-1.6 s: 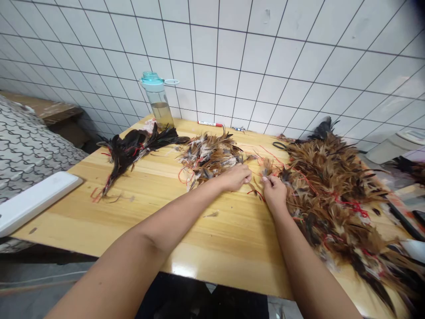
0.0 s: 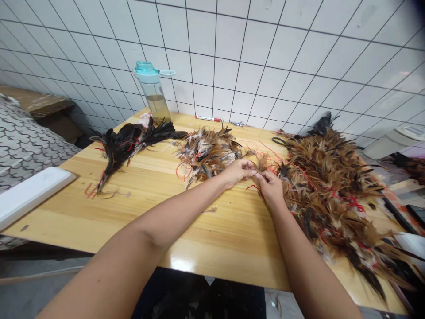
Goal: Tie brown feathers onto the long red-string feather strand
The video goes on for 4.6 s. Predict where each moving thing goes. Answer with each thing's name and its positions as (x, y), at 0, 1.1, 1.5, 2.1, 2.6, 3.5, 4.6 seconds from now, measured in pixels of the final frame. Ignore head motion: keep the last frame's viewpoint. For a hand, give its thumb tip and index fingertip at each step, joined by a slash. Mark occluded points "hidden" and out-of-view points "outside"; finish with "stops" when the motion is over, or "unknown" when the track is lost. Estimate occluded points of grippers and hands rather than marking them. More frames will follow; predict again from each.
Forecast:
small bunch of brown feathers: (261, 165) (255, 167) (254, 165) (256, 165) (271, 164) (268, 166) (261, 167)
left hand: (260, 174)/(254, 170) (257, 176)/(256, 173) (258, 175)/(256, 170) (258, 174)/(255, 168) (253, 184)/(254, 183) (244, 168)/(247, 169) (250, 173)/(252, 176)
right hand: (256, 174)/(258, 181) (253, 177)/(252, 181) (253, 176)/(252, 177) (256, 177)/(258, 182) (267, 172)/(266, 177) (265, 173)/(265, 179) (257, 177)/(259, 183)

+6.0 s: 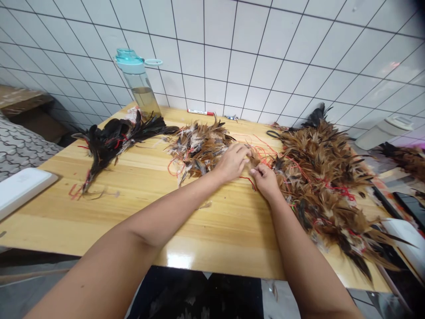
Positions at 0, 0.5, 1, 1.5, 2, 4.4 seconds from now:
small bunch of brown feathers: (254, 160) (252, 159) (248, 157) (248, 158) (243, 160) (227, 155)
left hand: (246, 159)/(249, 159) (251, 169)/(248, 170) (249, 165)/(246, 166) (248, 166)/(245, 167) (202, 169)/(196, 174) (208, 169)/(209, 173)
right hand: (251, 171)/(255, 175) (252, 172)/(252, 176) (248, 170)/(245, 170) (248, 171)/(248, 177) (244, 171)/(243, 177) (222, 162)/(221, 171)

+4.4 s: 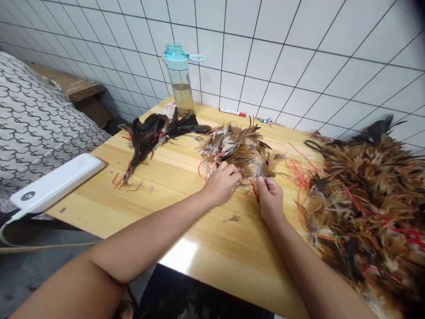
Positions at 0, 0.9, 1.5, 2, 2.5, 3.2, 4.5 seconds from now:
small bunch of brown feathers: (264, 168) (249, 169) (249, 170) (257, 170) (253, 170) (253, 170) (248, 172)
left hand: (240, 179)/(239, 183) (236, 176)/(235, 179) (243, 180)/(240, 180) (245, 184)/(245, 178) (243, 182)/(244, 184) (247, 188)/(244, 185) (243, 184)/(243, 183)
right hand: (258, 176)/(253, 184) (249, 182)/(251, 192) (247, 185)/(248, 191) (252, 177)/(252, 186) (251, 180)/(249, 187) (252, 180)/(251, 187) (244, 186)/(247, 193)

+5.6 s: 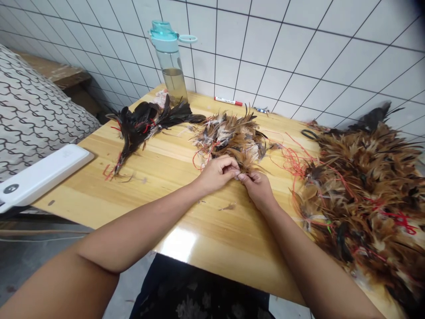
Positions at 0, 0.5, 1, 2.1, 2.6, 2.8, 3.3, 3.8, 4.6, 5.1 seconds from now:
small bunch of brown feathers: (244, 164) (263, 155) (255, 158) (259, 156) (255, 157) (254, 157) (250, 159) (245, 161) (266, 155) (269, 153)
left hand: (239, 171)/(237, 173) (227, 165)/(230, 164) (229, 164)/(229, 167) (229, 162)/(236, 162) (227, 161)/(230, 164) (227, 165)/(233, 164) (232, 169)/(232, 171) (235, 171)/(232, 172) (235, 164)/(236, 163) (246, 163)/(244, 165)
right hand: (238, 174)/(244, 182) (257, 161)/(255, 169) (250, 165)/(247, 173) (255, 162)/(252, 168) unknown

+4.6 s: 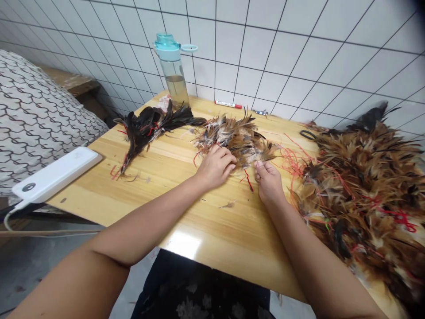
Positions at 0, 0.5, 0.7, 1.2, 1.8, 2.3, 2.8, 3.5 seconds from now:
small bunch of brown feathers: (263, 154) (266, 153) (262, 154) (253, 157) (260, 155) (256, 156) (253, 156) (252, 158)
left hand: (234, 164)/(235, 162) (245, 163)/(243, 164) (241, 163)/(239, 165) (243, 163)/(239, 165) (240, 154)/(240, 157) (242, 162)/(240, 165) (247, 164)/(242, 164) (251, 167)/(243, 164)
right hand: (256, 159)/(256, 167) (259, 160)/(258, 169) (256, 163)/(255, 170) (248, 166)/(251, 176) (251, 163)/(252, 168) (250, 163)/(252, 171) (246, 166)/(247, 174) (242, 169)/(247, 176)

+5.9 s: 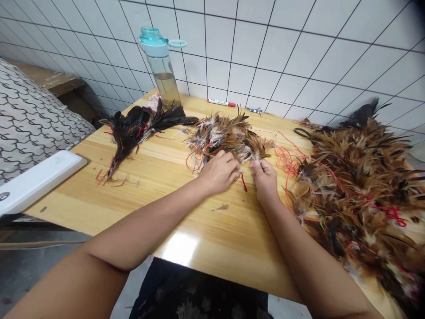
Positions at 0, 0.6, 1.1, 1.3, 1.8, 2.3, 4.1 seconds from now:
small bunch of brown feathers: (258, 151) (253, 153) (250, 154) (251, 155) (246, 156) (244, 158) (268, 149)
left hand: (239, 172)/(237, 170) (236, 168)/(238, 170) (236, 166)/(236, 170) (236, 167)/(236, 171) (236, 165)/(235, 169) (238, 165)/(234, 168) (242, 160)/(242, 162)
right hand: (254, 160)/(251, 168) (251, 163)/(246, 168) (248, 164)/(244, 169) (248, 165)/(243, 169) (243, 167)/(242, 175) (237, 169)/(240, 177) (264, 157)/(258, 165)

